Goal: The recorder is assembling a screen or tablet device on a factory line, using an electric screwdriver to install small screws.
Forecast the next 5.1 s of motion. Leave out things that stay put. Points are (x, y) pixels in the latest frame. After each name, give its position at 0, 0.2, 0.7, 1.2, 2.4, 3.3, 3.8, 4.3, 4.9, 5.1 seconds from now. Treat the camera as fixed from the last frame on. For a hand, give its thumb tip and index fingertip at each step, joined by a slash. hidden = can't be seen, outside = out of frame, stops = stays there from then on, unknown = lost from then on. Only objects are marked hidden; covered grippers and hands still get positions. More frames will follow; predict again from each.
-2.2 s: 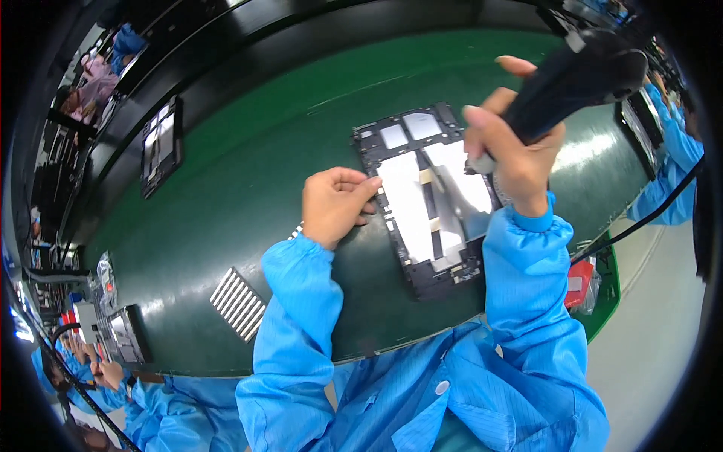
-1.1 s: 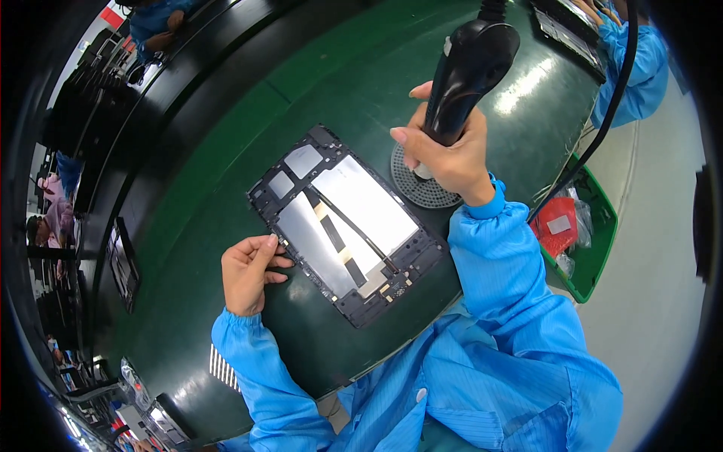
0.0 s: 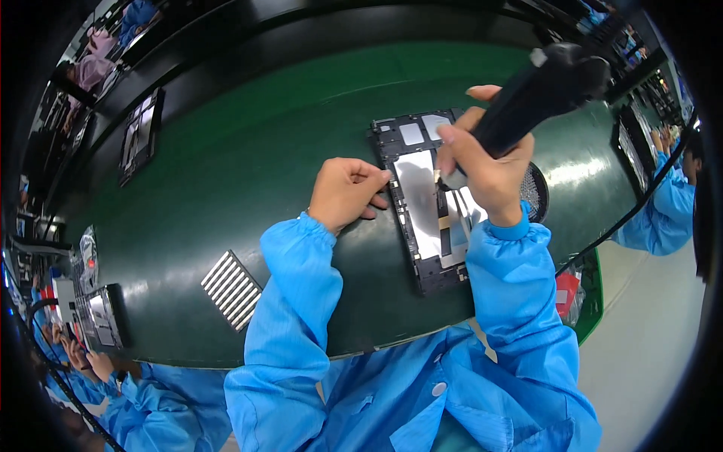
black electric screwdriver: (529, 104) (496, 100) (464, 73) hidden (435, 74) (460, 78) (563, 137) (518, 144) (523, 134) (519, 98)
open black tablet assembly: (435, 201) (435, 201) (435, 201) (435, 201) (435, 201) (425, 197) (401, 113) (339, 41) (302, 60) (302, 60)
narrow strip of small circuit boards: (308, 216) (308, 216) (308, 216) (308, 216) (308, 216) (308, 216) (308, 216) (308, 216) (318, 219) (338, 216)
left hand: (389, 174)/(386, 181) (388, 174)/(384, 182) (386, 175)/(386, 183) (383, 176)/(385, 183) (382, 179)/(383, 185) (440, 290)/(445, 272) (406, 191)/(398, 174) (313, 101)/(302, 94) (320, 226)/(306, 214) (339, 221)/(332, 212)
right hand: (448, 132)/(468, 93) (417, 132)/(438, 90) (382, 110)/(403, 74) unknown

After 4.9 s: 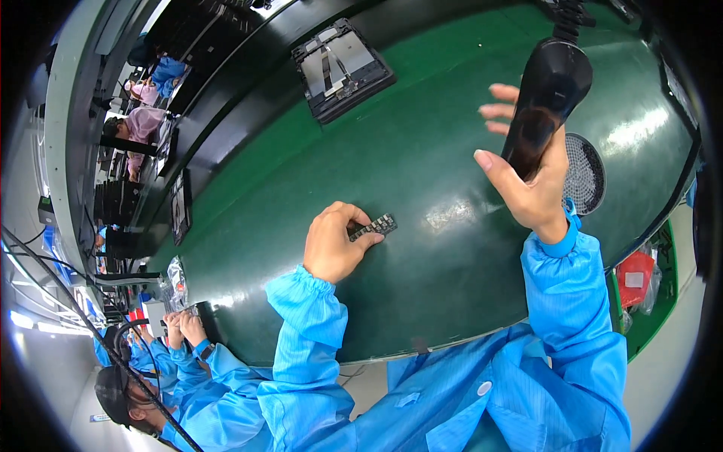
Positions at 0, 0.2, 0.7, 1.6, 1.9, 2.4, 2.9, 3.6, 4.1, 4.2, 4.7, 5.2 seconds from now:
black electric screwdriver: (542, 111) (550, 68) stops
narrow strip of small circuit boards: (374, 228) (389, 224) (415, 188) (380, 212) (383, 212) (390, 211) (400, 217) (403, 216) (411, 219) (413, 217) (420, 218) (418, 212)
left hand: (376, 235)/(362, 225) (390, 229)/(383, 221) (397, 213)/(368, 180) (403, 220)/(406, 226) (403, 220)/(405, 223) (411, 221)/(415, 221) (417, 223)/(423, 222) (419, 225)/(431, 224) (425, 224)/(436, 224) (423, 222)/(435, 224) (427, 222)/(437, 224) (420, 215)/(431, 214)
right hand: (490, 147)/(520, 90) (529, 145)/(574, 115) (432, 209)/(433, 210) (420, 222)/(419, 219) (429, 217)/(436, 216) (427, 223)/(435, 222) (426, 220)/(430, 215) (428, 220)/(434, 218) (432, 214)/(432, 212) (433, 214)/(435, 213) (435, 212)/(436, 207) (439, 212)/(444, 206)

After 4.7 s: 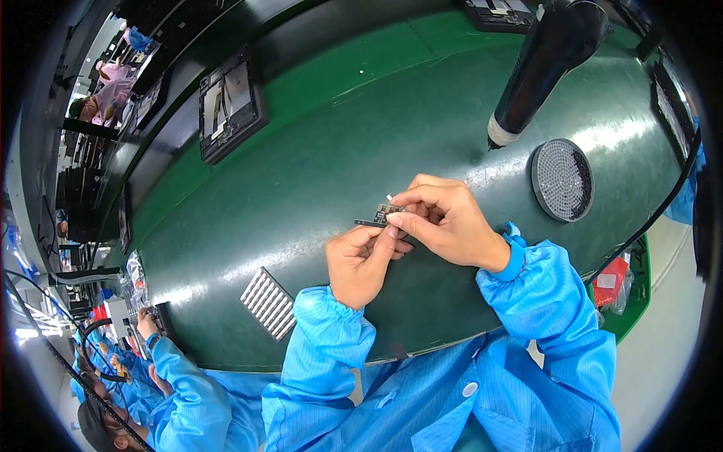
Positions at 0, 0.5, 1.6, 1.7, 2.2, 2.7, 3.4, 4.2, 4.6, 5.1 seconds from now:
black electric screwdriver: (542, 70) (542, 70) (542, 70) (542, 70) (542, 70) (542, 70) (534, 52) (552, 107) (507, 129) (407, 175)
open black tablet assembly: (499, 11) (499, 11) (499, 11) (499, 11) (499, 11) (499, 11) (499, 11) (499, 11) (499, 11) outside
narrow strip of small circuit boards: (382, 218) (379, 210) (377, 214) (393, 210) (584, 288) hidden hidden hidden hidden hidden
silver-striped circuit board panel: (269, 303) (269, 303) (269, 303) (269, 303) (269, 303) (269, 303) (269, 303) (257, 300) (245, 247) (245, 247)
left hand: (389, 227)/(400, 228) (381, 218)/(394, 216) (376, 218)/(377, 205) (392, 216)/(385, 198) (428, 204)/(432, 186) (427, 213)/(434, 187) (466, 292)/(462, 227) (333, 293)/(279, 268) (315, 239)/(269, 193) (346, 58)/(365, 20)
right hand: (398, 217)/(400, 210) (403, 216)/(408, 210) (409, 220)/(413, 215) (422, 218)/(424, 214) (573, 296)/(579, 285) (558, 299)/(581, 237) (481, 67)/(500, 33) (489, 127)/(505, 66) (433, 178)/(456, 117) (424, 209)/(433, 142)

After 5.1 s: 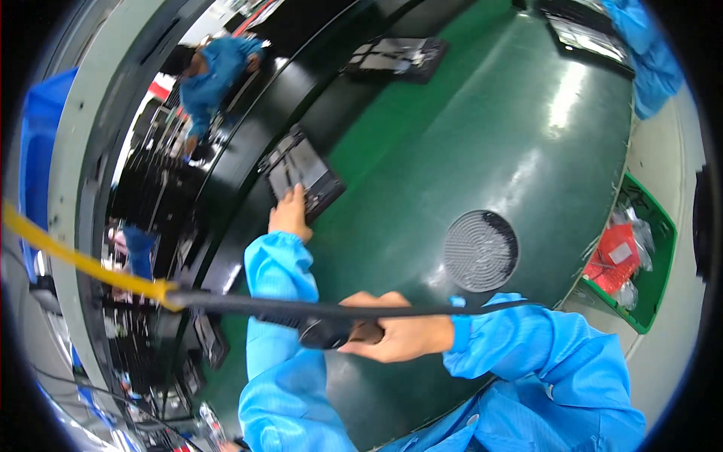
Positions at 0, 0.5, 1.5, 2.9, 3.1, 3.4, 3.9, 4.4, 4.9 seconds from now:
black electric screwdriver: (337, 330) (357, 257) (491, 139) (476, 202) (469, 215) (422, 249) (317, 277) (317, 279) (325, 288)
open black tablet assembly: (300, 175) (341, 236) (407, 314) (403, 333) stops
tiny circuit board: hidden hidden hidden hidden (345, 327) (360, 328) stops
left hand: (300, 227)/(297, 188) (353, 304)/(339, 276) (447, 385)/(438, 369) (315, 326)/(313, 317) (342, 332)/(340, 325) (358, 332)/(359, 326) (359, 328)/(358, 325) (359, 328)/(359, 326) (352, 327)/(352, 326)
right hand: (346, 350)/(334, 312) (353, 313)/(361, 268) (438, 199)/(451, 167) (396, 271)/(403, 225) (388, 277)/(395, 233) (353, 310)/(351, 272) (293, 340)/(283, 313) (294, 343)/(287, 316) (304, 346)/(287, 325)

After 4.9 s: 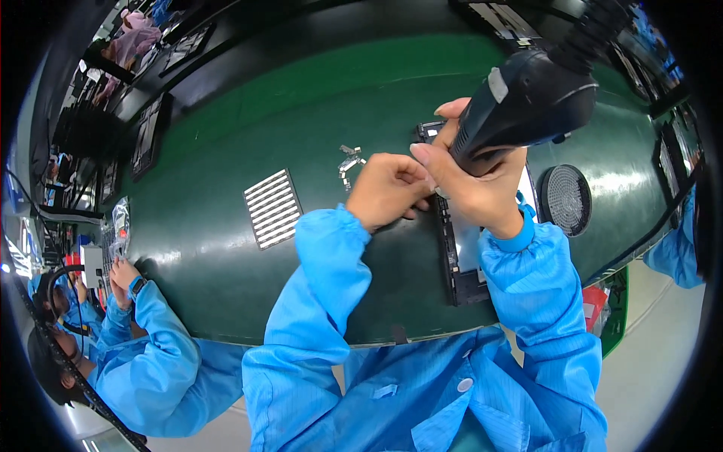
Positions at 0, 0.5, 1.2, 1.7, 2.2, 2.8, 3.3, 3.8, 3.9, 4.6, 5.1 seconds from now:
black electric screwdriver: (508, 113) (652, 167) (637, 168) (631, 163) (597, 116) (540, 105) (544, 108) (545, 125) (546, 126) (638, 274) (656, 308)
open black tablet assembly: (469, 226) (469, 226) (469, 226) (469, 226) (469, 226) (469, 226) (469, 226) (469, 226) (469, 226) (496, 218) (489, 199)
left hand: (429, 180)/(424, 180) (339, 156)/(328, 155) (389, 176)/(382, 171) (395, 190)/(391, 186) (431, 204)/(431, 197) (417, 187)/(420, 181) (408, 189)/(420, 179) (410, 193)/(421, 182) (409, 193)/(421, 184) (482, 316)/(497, 300) (479, 296)/(493, 270)
right hand: (426, 152)/(445, 110) (610, 149)/(623, 132) (594, 157)/(608, 144) (589, 156)/(604, 143) (513, 129)/(534, 86) (450, 141)/(468, 102) (451, 144)/(469, 105) (444, 158)/(464, 163) (445, 159)/(466, 169) (599, 318)/(605, 287) (616, 351)/(619, 333)

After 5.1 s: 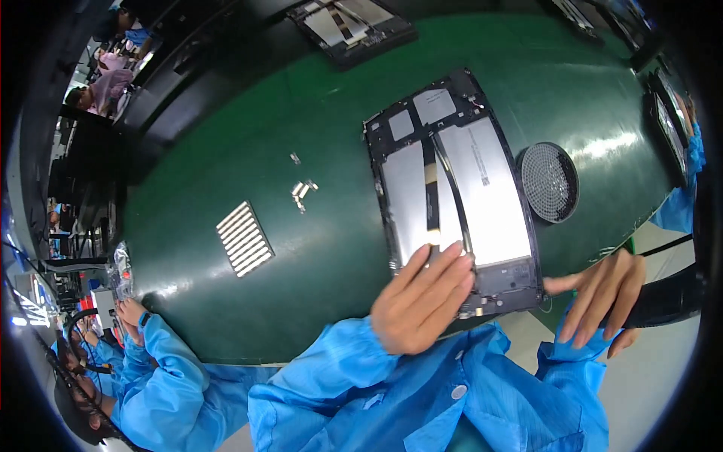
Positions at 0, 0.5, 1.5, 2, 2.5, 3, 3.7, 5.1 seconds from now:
black electric screwdriver: (661, 303) (529, 149) (569, 153) (646, 146) (636, 149) (625, 136) (619, 138) (464, 48)
open black tablet assembly: (454, 198) (242, 103) (219, 86) stops
open black tablet assembly: (350, 27) (350, 27) (326, 21) (436, 176) (446, 188) (458, 180) (445, 190) (445, 190)
left hand: (454, 303)/(465, 277) (221, 149)/(216, 112) (324, 57)/(326, 36) (430, 274)/(442, 226) (497, 282)/(500, 234) (457, 282)/(473, 270) (364, 240)/(360, 231) (399, 163)/(395, 165)
right hand: (615, 353)/(617, 336) (462, 230)/(458, 118) (511, 193)/(521, 121) (681, 198)/(590, 85) (658, 176)/(599, 121) (647, 161)/(584, 113) (641, 163)/(573, 112) (367, 108)/(387, 71)

